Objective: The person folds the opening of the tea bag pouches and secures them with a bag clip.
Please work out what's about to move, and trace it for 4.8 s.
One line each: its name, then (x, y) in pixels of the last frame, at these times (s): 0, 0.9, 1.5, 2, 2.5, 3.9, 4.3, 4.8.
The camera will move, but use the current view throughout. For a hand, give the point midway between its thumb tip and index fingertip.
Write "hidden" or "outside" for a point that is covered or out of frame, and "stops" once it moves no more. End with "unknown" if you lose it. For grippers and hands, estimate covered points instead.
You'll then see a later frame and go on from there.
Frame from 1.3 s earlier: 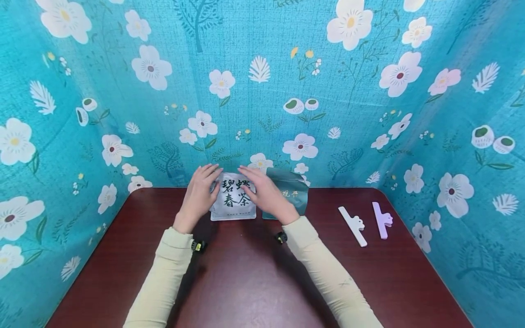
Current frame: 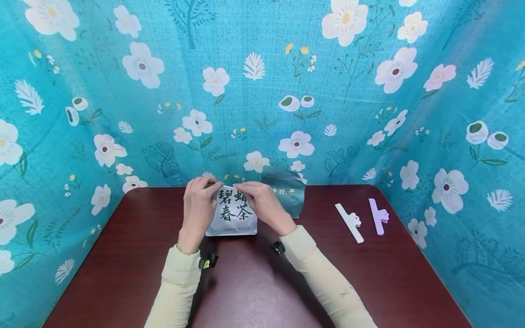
white tea pouch with black characters: (231, 210) (238, 218) stops
left hand: (224, 185) (240, 197) (259, 199) (258, 200) (259, 199) (257, 197) (251, 197) (242, 198)
right hand: (241, 188) (257, 202) (261, 204) stops

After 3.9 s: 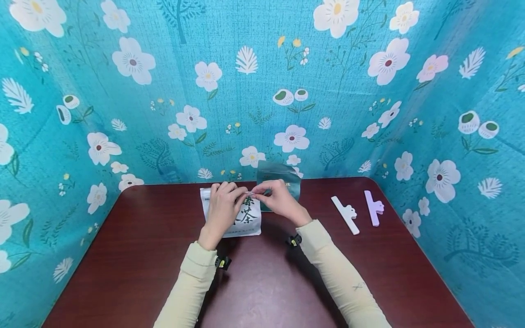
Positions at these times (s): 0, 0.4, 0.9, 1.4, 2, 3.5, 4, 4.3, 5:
left hand: (253, 193) (247, 192) (238, 193) stops
right hand: (255, 195) (256, 196) (257, 197) (255, 198) (255, 198) (247, 202) stops

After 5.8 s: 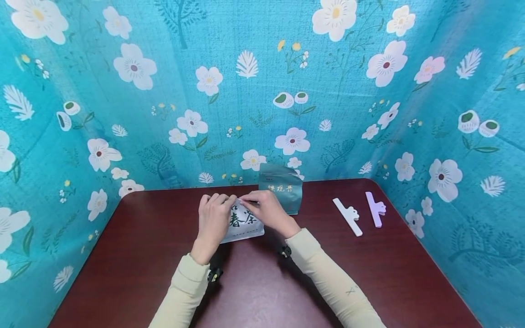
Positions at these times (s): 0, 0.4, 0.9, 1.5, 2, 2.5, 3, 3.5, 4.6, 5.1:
right hand: (243, 201) (242, 200) (247, 203) (253, 205) (253, 206) (254, 206) (243, 203) (240, 201) (249, 205) (251, 205)

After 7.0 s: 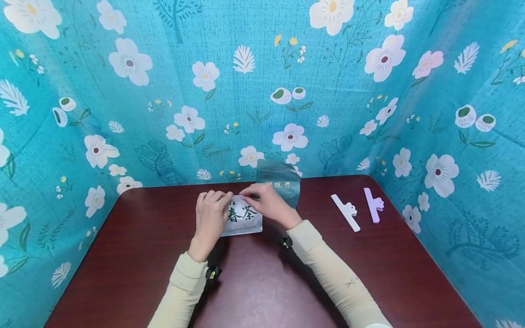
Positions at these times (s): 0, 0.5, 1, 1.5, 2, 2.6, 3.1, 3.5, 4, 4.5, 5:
white bag clip: (347, 211) (347, 211) (347, 211) (347, 211) (347, 211) (347, 211) (347, 211) (347, 210) (346, 212) (344, 211) (328, 205)
right hand: (245, 198) (252, 200) (256, 200) (250, 200) (265, 196) (322, 194) (349, 207) (354, 210) (353, 207) (349, 209) (335, 207)

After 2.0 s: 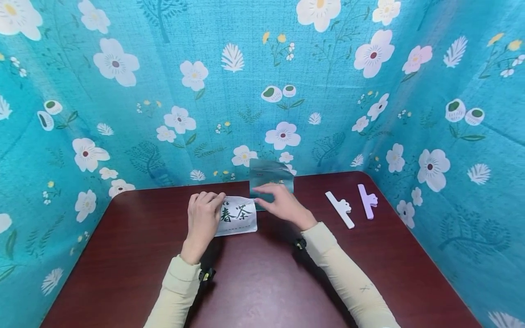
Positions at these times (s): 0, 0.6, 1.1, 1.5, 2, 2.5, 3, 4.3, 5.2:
white bag clip: (340, 209) (340, 208) (341, 208) (340, 208) (339, 209) (337, 208) (321, 203) (268, 204) (263, 196)
right hand: (257, 196) (315, 192) (343, 204) (348, 207) (347, 204) (343, 206) (328, 205) (276, 207) (271, 197)

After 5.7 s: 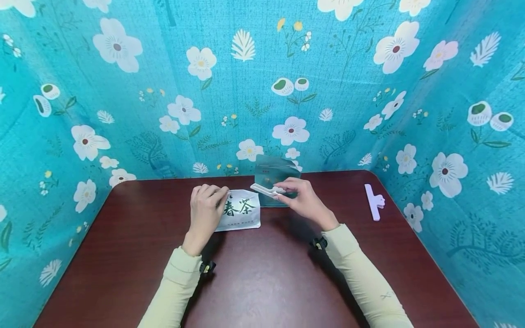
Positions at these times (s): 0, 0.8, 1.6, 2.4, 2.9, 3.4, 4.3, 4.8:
white bag clip: (272, 192) (272, 194) (271, 195) (265, 196) (259, 196) (252, 194) stops
right hand: (278, 194) (278, 195) (278, 196) (273, 196) (266, 195) (259, 194) stops

